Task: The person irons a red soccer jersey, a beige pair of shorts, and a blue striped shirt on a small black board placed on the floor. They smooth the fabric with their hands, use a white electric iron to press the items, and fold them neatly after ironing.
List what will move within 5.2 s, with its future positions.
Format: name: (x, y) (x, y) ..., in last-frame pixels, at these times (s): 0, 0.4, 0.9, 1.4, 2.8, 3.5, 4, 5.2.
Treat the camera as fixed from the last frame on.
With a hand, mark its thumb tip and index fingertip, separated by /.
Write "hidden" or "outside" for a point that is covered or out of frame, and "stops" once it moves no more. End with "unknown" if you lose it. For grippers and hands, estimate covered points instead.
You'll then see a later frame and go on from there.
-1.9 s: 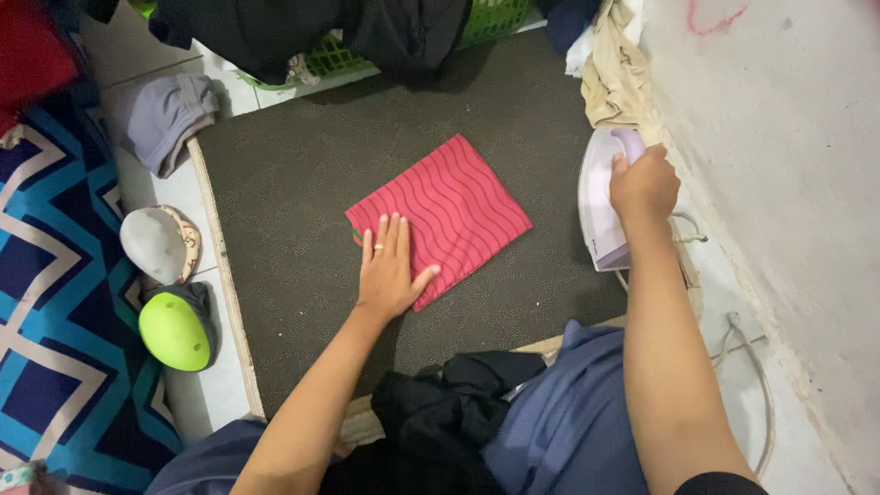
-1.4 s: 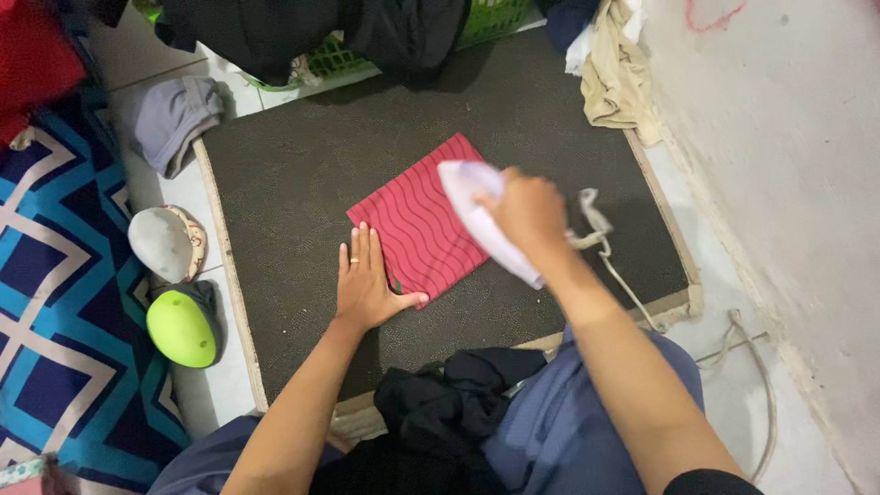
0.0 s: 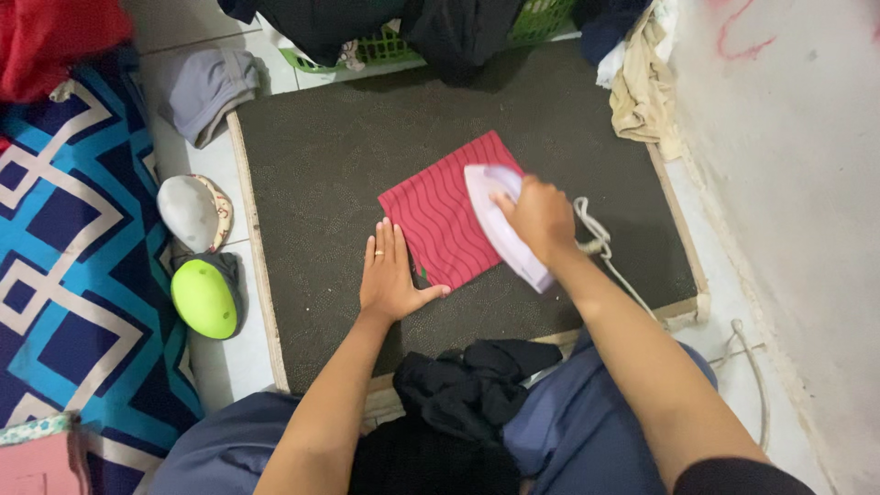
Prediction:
white and lilac electric iron: (512, 224) (495, 230) (476, 211) (456, 213) (455, 254) (465, 277) (493, 255) (584, 223)
left hand: (451, 292)/(392, 225) (447, 294)/(398, 224) (447, 296)/(395, 226) (447, 295)/(394, 227) (403, 255)/(379, 225) (402, 252)/(385, 224) (438, 278)/(411, 228) (441, 284)/(413, 233)
right hand: (493, 197)/(525, 196) (477, 205)/(503, 202) (455, 183)/(480, 183) (432, 186)/(461, 185) (429, 239)/(456, 223) (444, 264)/(471, 252) (474, 235)/(507, 226) (571, 193)/(604, 191)

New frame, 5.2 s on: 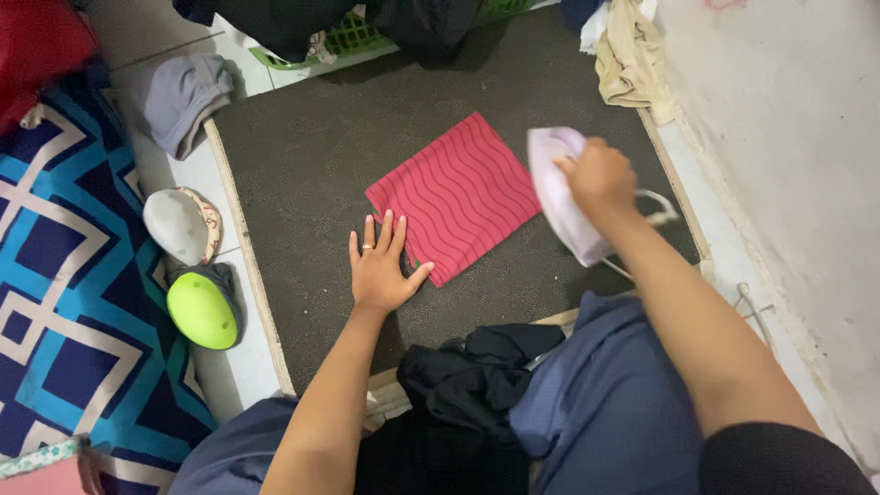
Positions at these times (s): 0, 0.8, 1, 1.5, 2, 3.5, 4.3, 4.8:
white and lilac electric iron: (571, 193) (639, 207) stops
red Portugal soccer jersey: (455, 198) (461, 203) (453, 204) (186, 285) (22, 337) outside stops
beige shorts: (631, 59) (631, 59) (631, 59) (631, 59) (631, 59) (631, 59) (641, 34) (479, 327)
left hand: (433, 267)/(400, 219) (394, 204)/(373, 206) (387, 199)/(370, 197) (117, 283)/(49, 248) outside (354, 199)/(330, 165) (585, 157)/(552, 110) (471, 301)/(466, 263)
right hand: (555, 163)/(589, 158) (423, 299)/(435, 281) (437, 271)/(437, 268) (242, 179)/(249, 167) outside (482, 120)/(510, 80) (612, 83)/(608, 44) (541, 246)/(536, 238)

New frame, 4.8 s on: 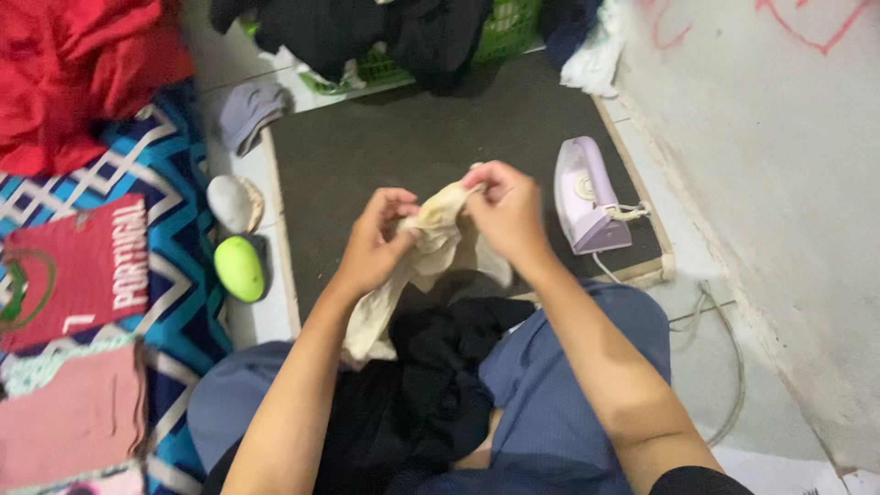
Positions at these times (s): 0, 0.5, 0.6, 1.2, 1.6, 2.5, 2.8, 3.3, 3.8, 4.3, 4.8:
beige shorts: (424, 254) (392, 282) (387, 295) (380, 221) (389, 236) (396, 285) (391, 259) (442, 185) (450, 163) (440, 189) (447, 149)
left hand: (418, 235)/(413, 204) (369, 279)/(380, 253) (359, 277)/(373, 261) (301, 267)/(303, 219) (262, 228)/(284, 222) (311, 285)/(303, 277) (261, 244)/(250, 235) (361, 125)/(356, 123) (358, 145)/(358, 142) (364, 121)/(358, 114) (369, 141)/(378, 137)
right hand: (468, 196)/(465, 189) (434, 214)/(434, 205) (446, 211)/(441, 202) (494, 235)/(472, 207) (501, 215)/(485, 198) (480, 242)/(486, 235) (499, 238)/(512, 233) (528, 150)/(527, 144) (533, 173)/(530, 166) (532, 155)/(542, 148) (470, 207)/(467, 204)

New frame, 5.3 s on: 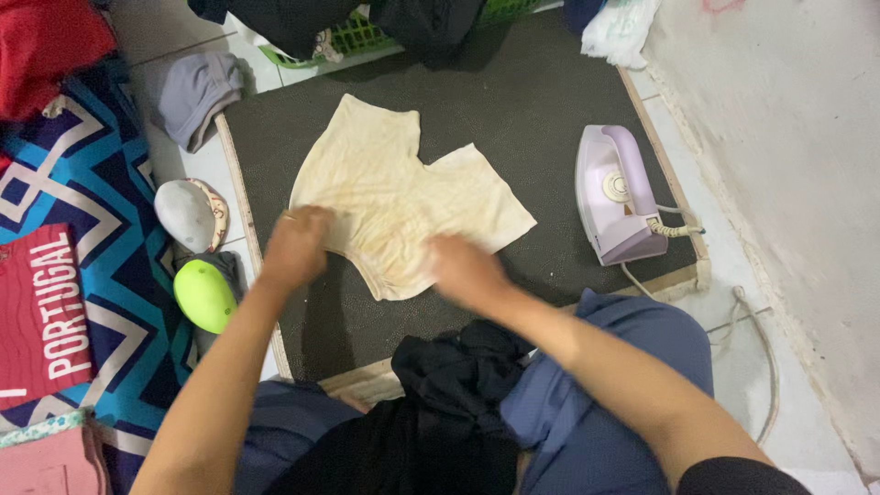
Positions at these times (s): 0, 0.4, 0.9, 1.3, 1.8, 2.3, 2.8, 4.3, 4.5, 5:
white and lilac electric iron: (619, 195) (619, 195) (619, 195) (619, 195) (619, 195) (619, 195) (619, 195) (493, 198) (494, 230) (474, 218)
left hand: (316, 244)/(332, 218) (391, 294)/(402, 277) (411, 260)/(411, 247) (430, 177)/(433, 165) (430, 173)/(414, 168) (429, 194)/(423, 171) (425, 297)/(419, 281) (377, 267)/(361, 266) (370, 265)/(349, 261) (368, 278)/(361, 251)
right hand: (439, 266)/(431, 242) (509, 215)/(526, 208) (594, 170)/(631, 140) (484, 162)/(488, 151) (474, 153)/(478, 156) (476, 152)/(488, 157) (513, 195)/(532, 195) (470, 171)/(501, 169) (468, 210)/(495, 207) (444, 198)/(472, 194)

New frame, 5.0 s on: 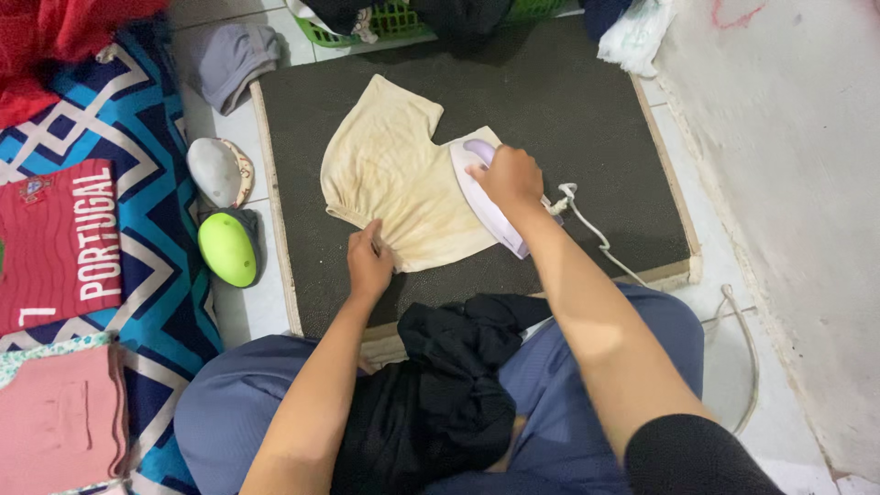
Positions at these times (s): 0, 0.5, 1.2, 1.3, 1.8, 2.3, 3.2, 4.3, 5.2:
white and lilac electric iron: (494, 195) (480, 202) (461, 244) (452, 263) (456, 253) (472, 266) (454, 238) (519, 179) (604, 191)
left hand: (382, 247)/(377, 220) (390, 247)/(377, 222) (389, 251)/(378, 221) (390, 252)/(379, 221) (402, 256)/(373, 238) (397, 264)/(389, 229) (402, 267)/(385, 225) (403, 274)/(404, 250) (352, 224)/(352, 216)
right hand: (466, 174)/(493, 173) (455, 182)/(485, 179) (432, 234)/(457, 228) (431, 261)/(459, 247) (432, 242)/(460, 231) (453, 265)/(473, 248) (423, 231)/(448, 221) (497, 153)/(524, 150) (492, 196)/(489, 189)

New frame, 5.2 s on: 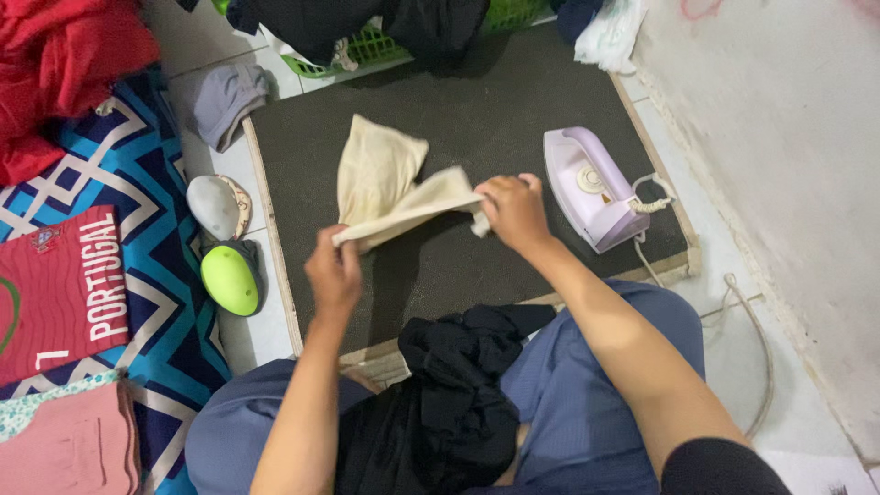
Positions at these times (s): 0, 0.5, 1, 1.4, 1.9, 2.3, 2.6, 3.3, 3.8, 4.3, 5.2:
white and lilac electric iron: (594, 188) (594, 188) (594, 188) (594, 188) (594, 188) (594, 188) (594, 188) (581, 184) (495, 244) (482, 213) (498, 228)
beige shorts: (399, 190) (428, 247) (428, 252) (433, 244) (429, 244) (434, 242) (437, 241) (437, 249) (424, 253) stops
left hand: (351, 237)/(351, 229) (334, 212)/(341, 225) (355, 209)/(354, 214) (406, 207)/(402, 195) (492, 208)/(497, 187) (503, 198)/(506, 172) (507, 195)/(503, 165) (387, 260)/(368, 225) (383, 251)/(358, 246) (376, 248)/(362, 247) (378, 268)/(374, 223)
right hand: (481, 199)/(478, 194) (550, 151)/(554, 145) (540, 148)/(563, 114) (535, 187)/(549, 183) (506, 246)/(523, 250) (515, 245)/(524, 247) (525, 250)/(536, 253) (570, 153)/(598, 153) (457, 239)/(487, 223) (454, 201)/(484, 197) (473, 213)/(502, 215)

